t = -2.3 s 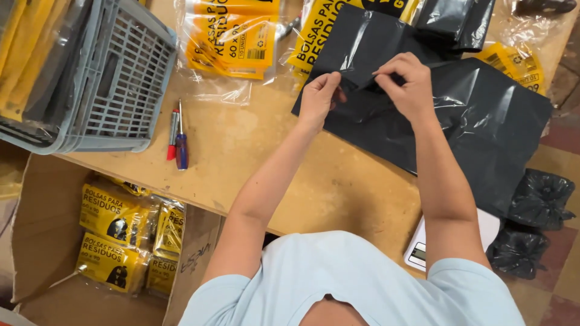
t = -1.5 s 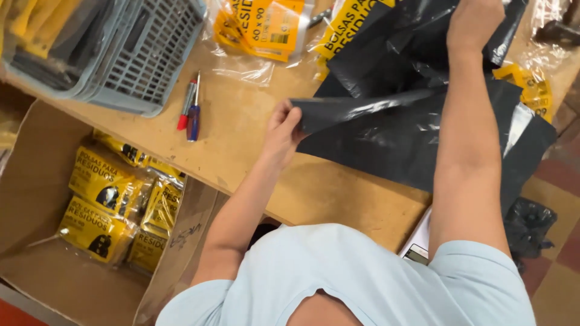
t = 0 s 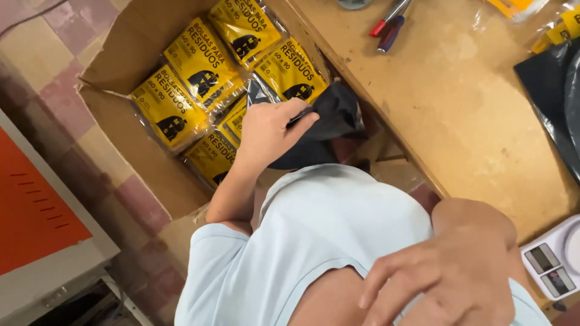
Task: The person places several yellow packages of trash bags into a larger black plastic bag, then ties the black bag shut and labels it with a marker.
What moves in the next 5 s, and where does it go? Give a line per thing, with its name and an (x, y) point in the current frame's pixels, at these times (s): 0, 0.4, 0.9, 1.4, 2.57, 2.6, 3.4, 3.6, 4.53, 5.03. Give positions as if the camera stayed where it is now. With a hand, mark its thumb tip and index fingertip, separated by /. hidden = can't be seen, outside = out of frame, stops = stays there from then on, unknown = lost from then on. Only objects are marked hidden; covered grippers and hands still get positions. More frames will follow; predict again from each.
large black plastic bag: (322, 122) (310, 131) (321, 133) (367, 141) outside outside (562, 157) (566, 165) (565, 132) (536, 142)
left hand: (312, 116)/(305, 113) (318, 131)/(313, 120) (315, 125)/(316, 122) (353, 134)/(354, 132) (574, 212)/(522, 199) outside/(526, 206) (504, 180)/outside (539, 136)/(567, 137) (511, 10)/(513, 0) (500, 45)/(510, 30)
right hand: (414, 283)/(405, 271) (317, 127)/(327, 105) (326, 129)/(341, 120) (367, 128)/(371, 123) (540, 178)/(502, 182) (529, 175)/(486, 179) (549, 167)/(551, 195) outside/(577, 194) outside outside

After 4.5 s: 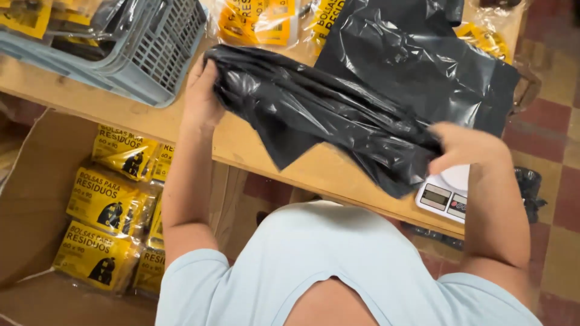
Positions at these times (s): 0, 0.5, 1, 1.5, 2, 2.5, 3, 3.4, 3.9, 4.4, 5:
large black plastic bag: (322, 113) (335, 121) (330, 131) (329, 130) (327, 131) (326, 128) (325, 134) (329, 131) (325, 102) (365, 104) (365, 104)
stack of yellow trash bag packages: (156, 220) (156, 220) (156, 220) (156, 220) (156, 220) (156, 220) (156, 220) (156, 220) (156, 220) (156, 220) (172, 224)
left hand: (218, 65)/(223, 55) (240, 84)/(239, 71) (283, 149)/(280, 135) (306, 155)/(297, 113) (304, 145)/(299, 121) (299, 144)/(302, 145) (307, 155)/(309, 152) (304, 147)/(305, 150) (333, 137)/(330, 115) (198, 215)/(199, 213) (170, 221)/(153, 218)
right hand: (438, 161)/(433, 131) (460, 122)/(450, 136) (378, 168)/(378, 146) (355, 161)/(367, 131) (344, 161)/(349, 130) (353, 156)/(342, 152) (347, 156)/(346, 149) (347, 164)/(347, 125) (350, 138)/(354, 110) (242, 187)/(227, 162) (200, 170)/(202, 140)

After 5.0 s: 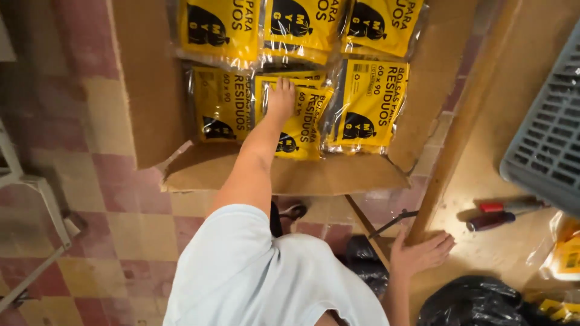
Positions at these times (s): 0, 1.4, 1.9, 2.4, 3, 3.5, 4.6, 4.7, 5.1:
stack of yellow trash bag packages: (292, 116) (359, 193) outside outside outside outside outside outside outside
left hand: (295, 111)/(292, 82) (318, 223)/(314, 195) outside/(451, 296) (468, 317)/(463, 302) (457, 320)/(455, 308) outside (463, 311)/(468, 298) (471, 317)/(470, 298) (458, 319)/(468, 314)
right hand: (404, 230)/(448, 235) (410, 240)/(445, 237) outside outside outside outside outside outside outside

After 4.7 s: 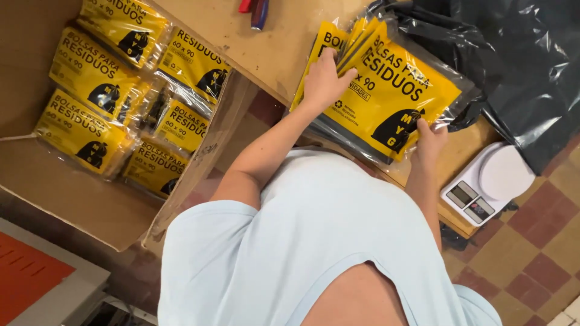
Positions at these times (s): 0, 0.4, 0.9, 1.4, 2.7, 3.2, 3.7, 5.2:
stack of yellow trash bag packages: (385, 95) (388, 104) (392, 128) (418, 131) (337, 101) (332, 64) (333, 61) (349, 59)
left hand: (353, 69)/(340, 59) (352, 83)/(348, 71) (359, 107)/(351, 90) (363, 103)/(349, 94) (305, 79)/(292, 59) (296, 35)/(290, 21) (409, 108)/(394, 95) (294, 42)/(284, 28)
right hand: (420, 120)/(428, 119) (427, 123)/(432, 130) (426, 144)/(427, 148) (469, 144)/(471, 141) (392, 127)/(397, 125) (480, 171)/(477, 179) (483, 144)/(492, 153) (404, 67)/(404, 82)

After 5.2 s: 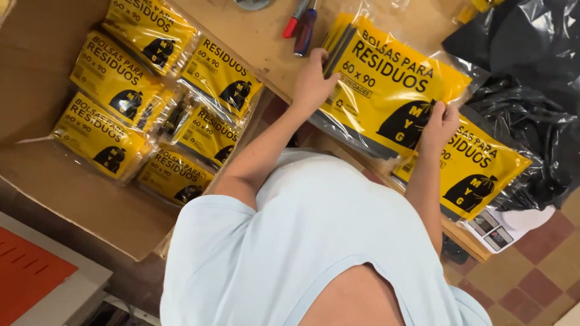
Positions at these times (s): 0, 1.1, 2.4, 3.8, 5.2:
stack of yellow trash bag packages: (390, 91) (384, 90) (382, 89) (366, 84) (366, 84)
small bunch of yellow trash bag packages: (471, 170) (471, 170) (471, 170) (479, 192) (193, 143)
left hand: (339, 72)/(329, 58) (341, 76)/(342, 61) (339, 75)/(330, 56) (436, 170)/(427, 145) (215, 148)/(211, 146)
right hand: (443, 102)/(443, 118) (421, 99)/(425, 99) (395, 112)/(432, 104) (541, 212)/(544, 218) (249, 104)/(251, 82)

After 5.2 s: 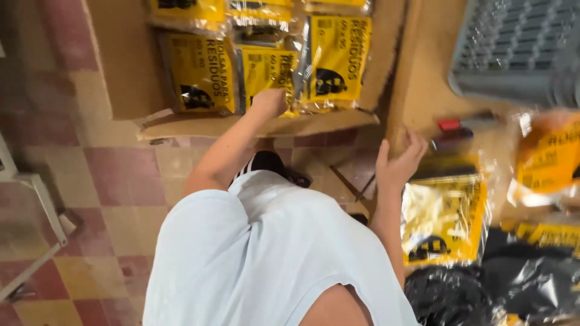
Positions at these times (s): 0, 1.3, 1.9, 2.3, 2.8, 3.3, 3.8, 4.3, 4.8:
stack of yellow trash bag packages: (442, 213) (442, 213) (442, 213) (442, 213) (442, 213) (442, 213) (442, 213) (436, 220) (424, 215)
stack of yellow trash bag packages: (199, 72) (199, 80) (186, 90) (365, 180) (420, 292) (458, 292) (548, 243) (507, 243) (511, 248)
left hand: (284, 106)/(282, 100) (229, 55)/(231, 52) (213, 110)/(215, 97) (303, 191)/(304, 162) (410, 274)/(406, 234) (459, 270)/(452, 231) (551, 204)/(555, 189) (468, 186)/(462, 177) (445, 198)/(442, 190)
right hand: (385, 139)/(409, 130) (370, 101)/(398, 85) (375, 101)/(407, 83) (427, 183)/(417, 149) (411, 305)/(421, 296) (449, 302)/(458, 301) (538, 265)/(552, 273) (491, 267)/(505, 278) (422, 255)/(422, 264)

